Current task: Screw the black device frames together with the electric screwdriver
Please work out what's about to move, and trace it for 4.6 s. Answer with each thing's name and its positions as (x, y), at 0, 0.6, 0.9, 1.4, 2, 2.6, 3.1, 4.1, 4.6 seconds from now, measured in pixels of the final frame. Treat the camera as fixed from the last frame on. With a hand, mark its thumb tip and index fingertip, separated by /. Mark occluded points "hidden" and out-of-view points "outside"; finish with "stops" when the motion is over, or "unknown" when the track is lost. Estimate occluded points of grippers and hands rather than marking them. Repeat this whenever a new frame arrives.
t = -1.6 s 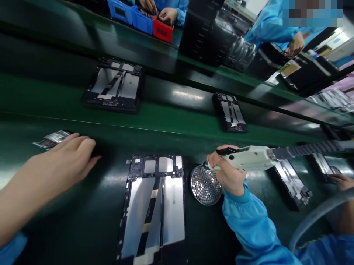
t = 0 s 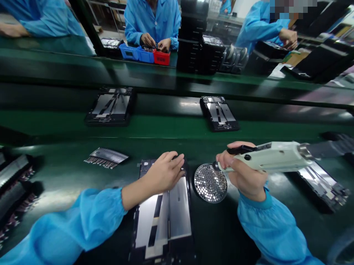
white electric screwdriver: (268, 158) (260, 161) (216, 167) (210, 170) (207, 170) (240, 159) (237, 154) (214, 196) (208, 194)
black device frame with silver panel: (163, 210) (169, 226) (166, 229) (165, 230) (163, 231) (164, 223) (163, 221) (162, 233) (163, 235)
left hand: (183, 170)/(186, 163) (188, 202)/(188, 181) (190, 202)/(189, 183) (189, 201)/(189, 182) (189, 200)/(187, 180) (188, 203)/(188, 184) (189, 203)/(188, 183) (187, 204)/(186, 177) (189, 204)/(187, 177)
right hand: (228, 157)/(232, 147) (219, 161)/(220, 149) (189, 169)/(187, 158) (188, 171)/(185, 162) (183, 171)/(181, 167) (216, 160)/(217, 151) (211, 155)/(214, 147) (186, 191)/(181, 181) (183, 191)/(179, 182)

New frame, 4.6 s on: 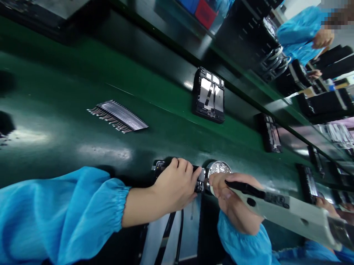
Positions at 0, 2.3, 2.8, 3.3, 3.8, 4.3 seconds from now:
white electric screwdriver: (282, 211) (321, 187) (276, 167) (271, 165) (269, 165) (321, 192)
black device frame with silver panel: (173, 217) (170, 50) stops
black device frame with silver panel: (210, 95) (180, 163) (171, 190) stops
small black flex strip: hidden hidden hidden hidden (142, 118) (200, 143)
left hand: (197, 192)/(199, 167) (178, 194)/(188, 179) (143, 129)/(138, 123) (145, 126)/(135, 127) (146, 129)/(141, 125) (201, 147)/(202, 145)
right hand: (224, 189)/(231, 182) (285, 167)/(294, 164) (244, 158)/(252, 154) (241, 157)/(246, 152) (239, 156)/(244, 152) (270, 171)/(286, 165)

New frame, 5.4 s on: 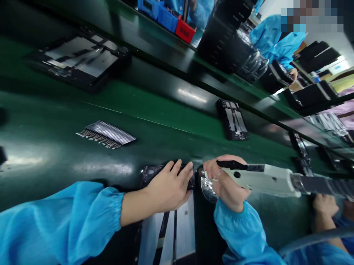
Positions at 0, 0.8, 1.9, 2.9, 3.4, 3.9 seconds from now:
white electric screwdriver: (257, 179) (246, 169) (257, 169) (271, 204) (263, 203) (255, 202)
black device frame with silver panel: (167, 217) (166, 217) (172, 211) (169, 217) (169, 219) (169, 221)
right hand: (215, 168)/(221, 161) (207, 164)/(211, 161) (226, 163)/(232, 157) (224, 186)/(230, 176) unknown

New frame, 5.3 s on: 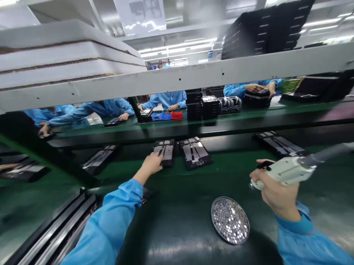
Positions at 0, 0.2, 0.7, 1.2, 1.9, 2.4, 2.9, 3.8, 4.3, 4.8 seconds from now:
white electric screwdriver: (285, 172) (266, 168) (257, 160) (275, 164) (235, 181) (234, 181) (234, 183) (250, 184) (231, 188) (218, 190)
black device frame with silver panel: (195, 152) (195, 151) (184, 167) (182, 231) (182, 231) (182, 231) (182, 231) (182, 231) (182, 255) (178, 248)
small black flex strip: hidden hidden hidden hidden hidden (154, 190) (176, 198) hidden hidden hidden
left hand: (168, 164)/(167, 157) (192, 168)/(192, 157) (167, 187)/(181, 174) (157, 202)/(161, 198) (156, 192)/(154, 196) (156, 196)/(160, 194) (178, 199)/(180, 199) (204, 207)/(203, 193) (216, 243)/(212, 220) (215, 242)/(210, 216)
right hand: (254, 170)/(261, 163) (244, 165)/(250, 159) (243, 161)/(244, 160) (254, 168)/(256, 161) (219, 186)/(219, 179) (218, 186)/(218, 180) (217, 188)/(217, 178) (226, 187)/(226, 179) (213, 190)/(212, 181) (204, 195)/(201, 187)

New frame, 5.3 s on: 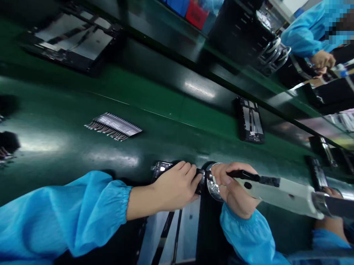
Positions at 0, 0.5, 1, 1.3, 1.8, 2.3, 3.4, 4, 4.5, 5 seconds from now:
white electric screwdriver: (274, 193) (301, 192) (272, 176) (270, 175) (297, 217) (272, 209) (326, 205) (285, 149) (286, 147) (309, 176)
black device frame with silver panel: (171, 217) (173, 215) (175, 215) (175, 216) (171, 220) (167, 221) hidden (164, 66) stops
black device frame with silver panel: (251, 121) (251, 121) (251, 121) (251, 121) (251, 121) (251, 121) (251, 121) (243, 107) hidden hidden
right hand: (223, 175)/(229, 173) (254, 174)/(261, 166) (235, 166)/(241, 159) (234, 166)/(240, 161) (233, 191)/(241, 182) (220, 188)/(226, 184) (271, 177)/(283, 168) (272, 148)/(273, 145) (271, 145)/(272, 144) (278, 161)/(284, 155)

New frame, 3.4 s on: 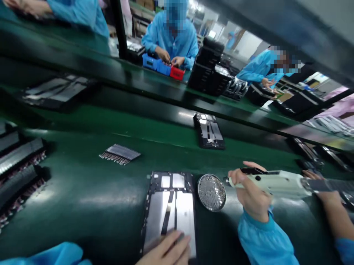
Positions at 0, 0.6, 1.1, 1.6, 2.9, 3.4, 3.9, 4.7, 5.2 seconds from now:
white electric screwdriver: (274, 184) (256, 153) (257, 151) (275, 170) (237, 168) (265, 177) (267, 177) (264, 175) (267, 176)
black device frame with silver panel: (209, 130) (211, 126) hidden hidden (170, 214) (170, 214) (170, 214) (169, 227) (170, 228)
small black flex strip: hidden hidden hidden hidden (138, 155) (179, 168) hidden hidden (192, 180)
right hand: (238, 173)/(244, 164) (244, 153)/(246, 151) (244, 151)/(246, 150) (249, 162)/(254, 157) (214, 168)/(218, 163) (230, 171)/(235, 163) (234, 171)/(238, 164) stops

